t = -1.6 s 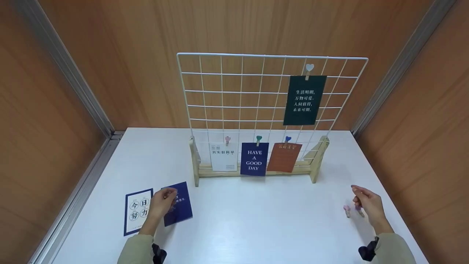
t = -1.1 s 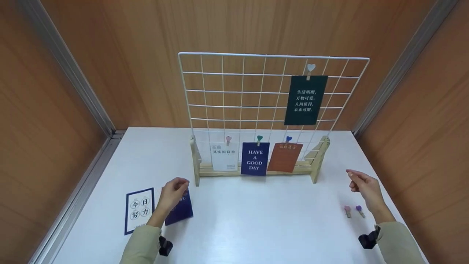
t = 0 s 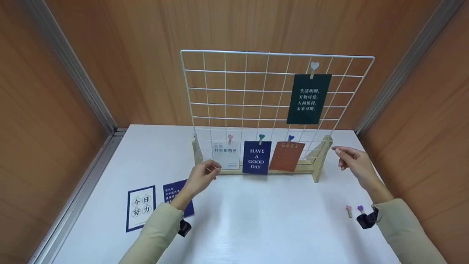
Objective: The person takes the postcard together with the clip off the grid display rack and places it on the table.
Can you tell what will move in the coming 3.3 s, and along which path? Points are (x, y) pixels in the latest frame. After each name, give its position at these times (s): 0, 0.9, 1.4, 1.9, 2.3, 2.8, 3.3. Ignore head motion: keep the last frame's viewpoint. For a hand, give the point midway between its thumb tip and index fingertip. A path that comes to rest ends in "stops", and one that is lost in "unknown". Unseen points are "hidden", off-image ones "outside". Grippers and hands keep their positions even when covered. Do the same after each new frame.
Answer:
left hand: (217, 169) (240, 154) (251, 144) (267, 135) (273, 128) (279, 124) unknown
right hand: (333, 150) (330, 130) (329, 117) (329, 103) (327, 91) (323, 79) unknown

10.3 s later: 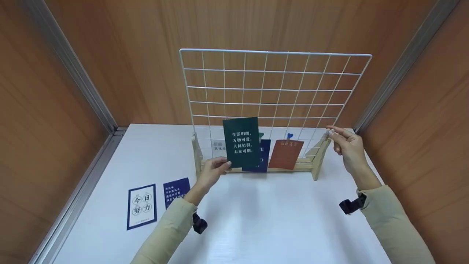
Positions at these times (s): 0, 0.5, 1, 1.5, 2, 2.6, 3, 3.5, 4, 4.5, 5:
dark green postcard: (242, 142) (237, 150) (230, 160) (225, 171) (221, 178) (216, 188) (214, 193) (212, 195) (212, 198) stops
white heart clip: (329, 134) (331, 142) (336, 154) (341, 162) (342, 169) (345, 180) (344, 192) (341, 203) (340, 209) stops
left hand: (228, 162) (223, 170) (217, 180) (213, 190) (208, 197) (203, 206) (201, 211) (199, 213) (200, 215) (198, 217) (195, 218)
right hand: (325, 130) (327, 138) (333, 150) (338, 159) (339, 165) (341, 177) (339, 188) (337, 199) (337, 205) stops

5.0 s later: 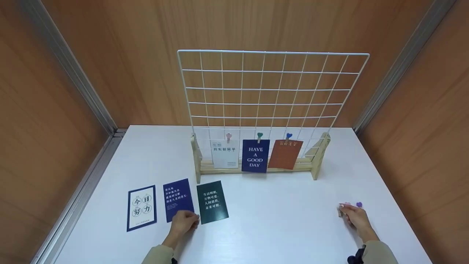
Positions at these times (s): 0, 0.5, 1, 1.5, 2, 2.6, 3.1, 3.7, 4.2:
left hand: (195, 219) (196, 215) (198, 205) (204, 194) (207, 192) (212, 190) (212, 188) (211, 182) (208, 172)
right hand: (336, 207) (337, 207) (338, 198) (326, 180) (310, 176) (297, 177) (289, 175) (278, 168) (268, 161)

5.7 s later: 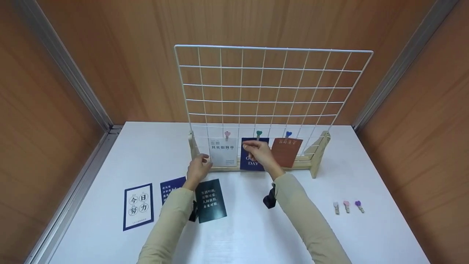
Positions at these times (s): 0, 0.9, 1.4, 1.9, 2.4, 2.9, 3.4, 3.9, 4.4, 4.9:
right hand: (240, 145) (234, 141) (230, 139) (229, 138) (225, 135) stops

